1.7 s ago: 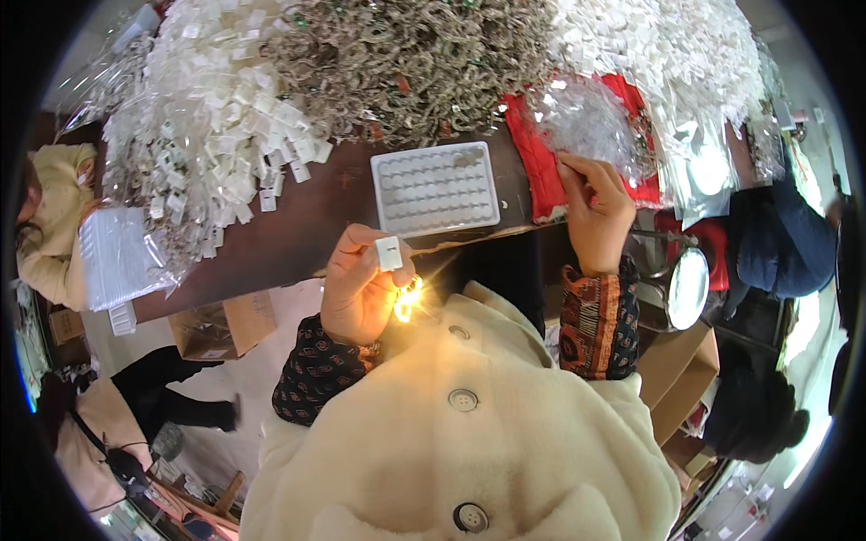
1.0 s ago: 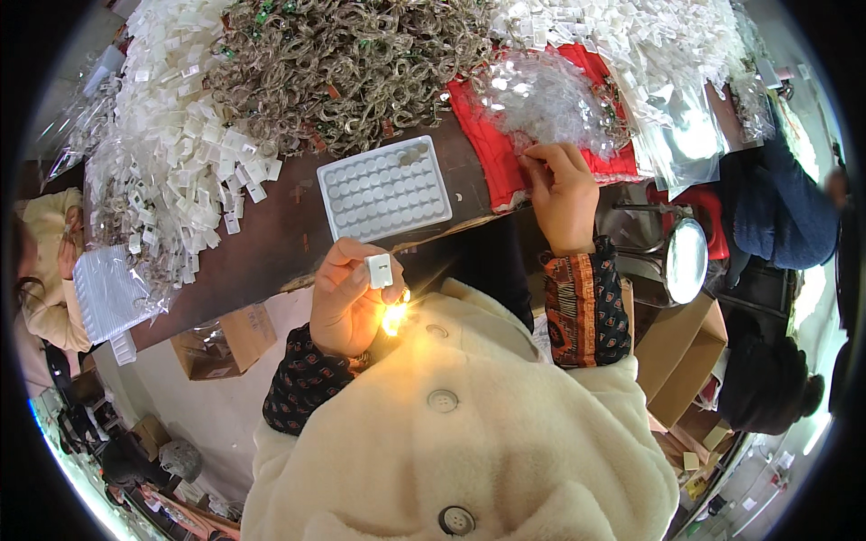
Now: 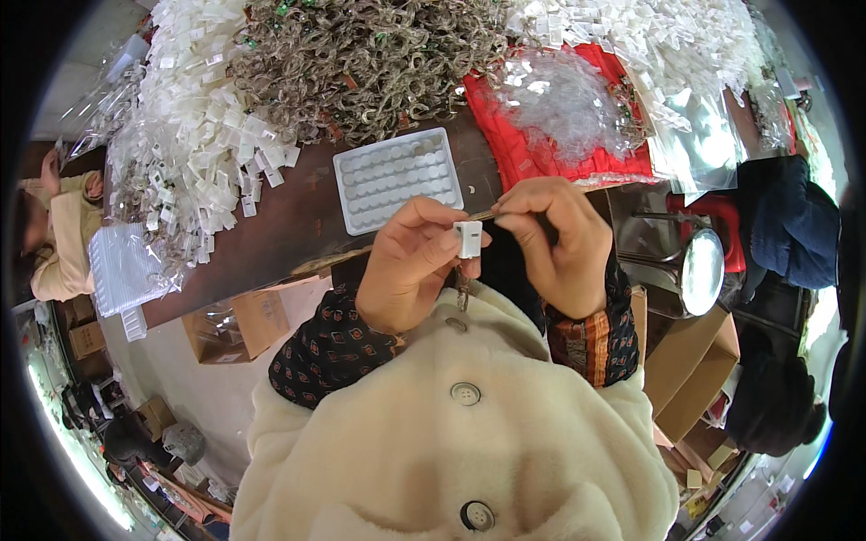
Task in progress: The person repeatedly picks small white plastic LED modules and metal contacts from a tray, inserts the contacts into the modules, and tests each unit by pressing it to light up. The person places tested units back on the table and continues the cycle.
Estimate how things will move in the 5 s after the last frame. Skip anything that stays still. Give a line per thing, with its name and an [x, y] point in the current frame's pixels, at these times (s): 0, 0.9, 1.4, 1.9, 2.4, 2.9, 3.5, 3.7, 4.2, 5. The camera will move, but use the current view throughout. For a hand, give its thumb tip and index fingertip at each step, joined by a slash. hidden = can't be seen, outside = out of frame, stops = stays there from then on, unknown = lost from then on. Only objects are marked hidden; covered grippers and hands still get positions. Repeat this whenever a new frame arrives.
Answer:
white battery case with LED string attached: [468, 239] [434, 256] [426, 258] [376, 236] [394, 229] [369, 210] [350, 247] [350, 256] hidden hidden
coiled LED string with green circuit board: hidden hidden hidden hidden [517, 106] [410, 181] [394, 230] [389, 234] [396, 223] [372, 230]
clear plastic pull tab: [483, 214] [442, 247] hidden hidden hidden hidden hidden hidden hidden hidden
left hand: [448, 238]/[458, 218] [420, 255]/[423, 235] [411, 258]/[415, 242] [373, 228]/[394, 216] [403, 222]/[419, 215] [401, 198]/[403, 177] [382, 242]/[385, 219] [382, 247]/[384, 220] [263, 152]/[246, 149] [366, 268]/[354, 248]
right hand: [510, 213]/[514, 210] [454, 248]/[453, 240] [446, 252]/[442, 243] [454, 112]/[474, 95] [533, 111]/[514, 86] [425, 202]/[419, 186] [408, 241]/[394, 214] [415, 246]/[390, 231] [413, 227]/[405, 217] [387, 236]/[382, 220]

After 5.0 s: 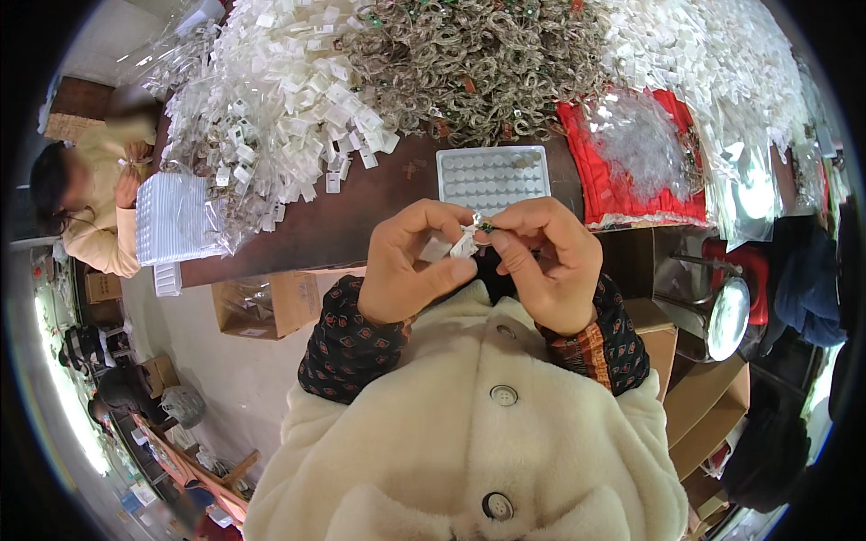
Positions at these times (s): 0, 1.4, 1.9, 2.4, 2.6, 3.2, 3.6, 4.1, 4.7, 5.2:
coiled LED string with green circuit board: [482, 227] [460, 258] [465, 266] [453, 272] [455, 268] [467, 265] [466, 275] [464, 269] [469, 281] [471, 306]
small white hinged battery case: [460, 245] [446, 209] [447, 215] [430, 215] [442, 211] [462, 201] [469, 209] [465, 204] [473, 213] [486, 241]
left hand: [470, 262]/[459, 242] [457, 245]/[435, 220] [450, 244]/[433, 231] [424, 231]/[418, 223] [428, 228]/[426, 218] [446, 222]/[444, 207] [451, 227]/[452, 215] [447, 219]/[450, 207] [453, 227]/[456, 218] [463, 243]/[467, 243]
right hand: [495, 235]/[496, 220] [484, 252]/[474, 230] [481, 250]/[485, 227] [533, 201]/[522, 184] [538, 164]/[528, 151] [506, 197]/[500, 185] [488, 222]/[477, 208] [547, 157]/[544, 146] [490, 226]/[486, 212] [492, 220]/[484, 210]

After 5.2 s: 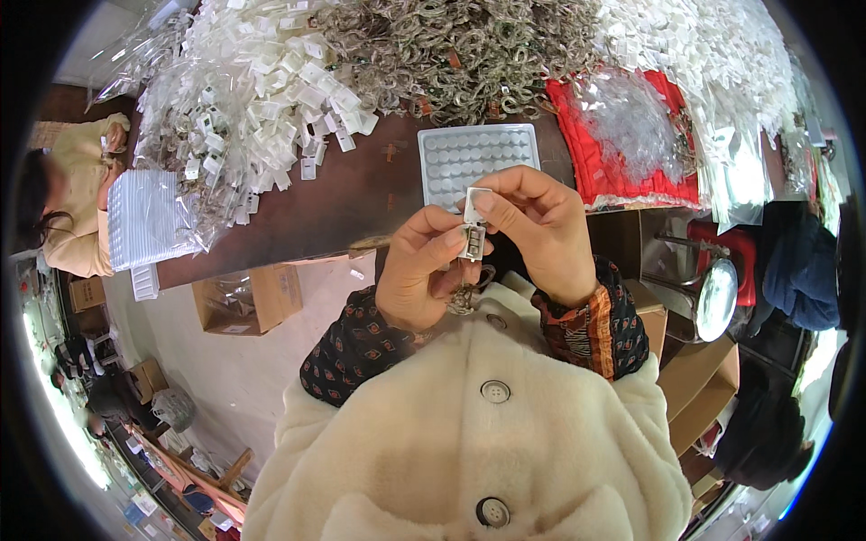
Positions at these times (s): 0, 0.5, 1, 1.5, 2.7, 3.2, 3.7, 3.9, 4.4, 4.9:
coiled LED string with green circuit board: [461, 296] [475, 300] [503, 285] [503, 284] [429, 285] [435, 283] [409, 255] [371, 253] hidden hidden
small white hinged battery case: [475, 226] [465, 237] [485, 233] [503, 229] [399, 242] [402, 247] [381, 232] hidden hidden hidden
nearly empty white battery tray: [479, 165] [479, 165] [479, 165] [479, 165] [480, 168] [617, 222] hidden hidden hidden hidden
left hand: [451, 228]/[454, 229] [438, 232]/[458, 229] [461, 230]/[465, 227] [485, 229]/[491, 216] [387, 226]/[410, 217] [402, 227]/[407, 234] [378, 193]/[382, 208] [344, 186]/[346, 196] [182, 138]/[156, 126] [339, 168]/[333, 136]
right hand: [482, 203]/[472, 193] [481, 254]/[478, 243] [549, 221]/[547, 200] [553, 212]/[561, 206] [507, 212]/[505, 202] [655, 267]/[657, 260] [630, 307]/[630, 297] [567, 228]/[562, 216] [337, 89]/[341, 75] [362, 128]/[359, 121]

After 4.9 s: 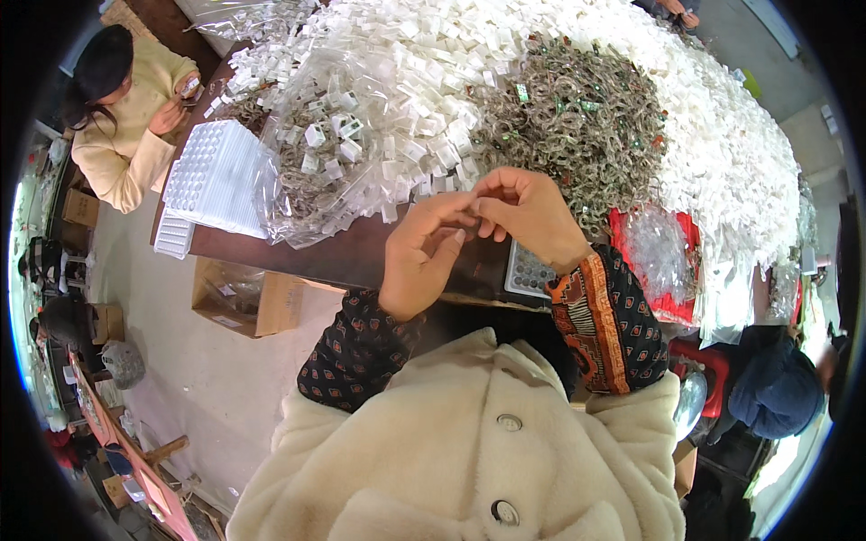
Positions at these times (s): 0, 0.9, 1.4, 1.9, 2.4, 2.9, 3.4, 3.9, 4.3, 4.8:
small white hinged battery case: [474, 216] [440, 275] [485, 248] [561, 262] [556, 244] [556, 244] [544, 264] [537, 263] [570, 288] [553, 296]
coiled LED string with green circuit board: hidden hidden hidden [632, 97] [645, 226] [612, 252] [633, 233] [663, 198] [616, 269] [602, 307]
left hand: [455, 227]/[463, 200] [434, 267]/[440, 258] [479, 257]/[488, 246] [548, 270]/[563, 250] [550, 258]/[555, 240] [550, 262]/[554, 242] [539, 279]/[542, 259] [531, 280]/[535, 261] [561, 294]/[572, 276] [550, 310]/[560, 289]
right hand: [482, 201]/[477, 194] [467, 264]/[450, 247] [551, 101]/[558, 73] [617, 99]/[625, 93] [635, 218]/[640, 214] [619, 255]/[626, 236] [646, 226]/[653, 217] [674, 183]/[682, 173] [626, 277]/[632, 259] [586, 295]/[602, 274]

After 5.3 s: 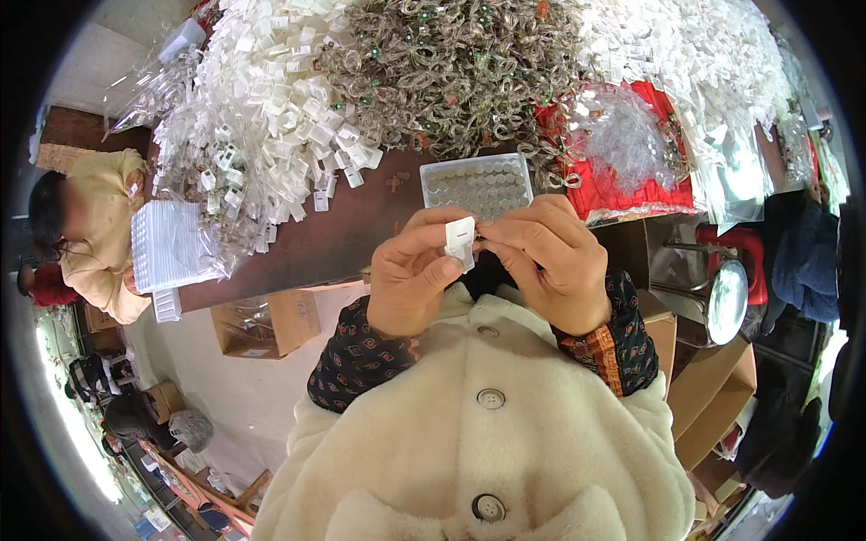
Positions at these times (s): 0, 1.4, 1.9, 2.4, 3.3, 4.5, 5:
small white hinged battery case: [460, 242] [434, 216] [439, 221] [432, 224] [451, 233] [460, 234] [469, 231]
coiled LED string with green circuit board: [484, 241] [450, 246] [457, 250] [451, 283] [461, 284] [463, 283] [473, 284]
left hand: [451, 266]/[466, 229] [443, 251]/[428, 230] [440, 251]/[426, 232] [424, 249]/[417, 235] [436, 252]/[438, 239] [447, 252]/[446, 238] [452, 248]/[454, 235]
right hand: [498, 242]/[495, 228] [464, 260]/[458, 233] [468, 254]/[460, 227] [451, 264]/[455, 238] [529, 219]/[522, 207] [517, 230]/[507, 211] [506, 233]/[503, 218]

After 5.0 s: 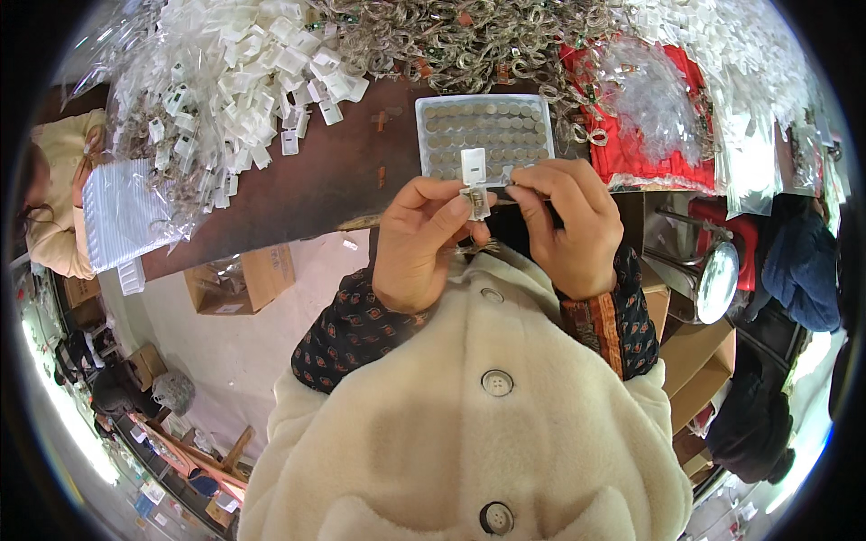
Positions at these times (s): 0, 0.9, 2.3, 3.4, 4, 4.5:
small white hinged battery case: [475, 184] [478, 193] [481, 217] [518, 211] [512, 202] [524, 213]
coiled LED string with green circuit board: [476, 249] [461, 263] [475, 265] [511, 264] [499, 264] [523, 260]
left hand: [453, 203]/[456, 188] [450, 211]/[457, 202] [456, 222]/[484, 190] [501, 209]/[516, 208] [492, 210]/[510, 191] [511, 207]/[506, 219]
right hand: [520, 190]/[521, 172] [499, 205]/[500, 166] [497, 239]/[504, 224] [535, 230]/[537, 208] [530, 237]/[535, 212] [625, 152]/[631, 146]

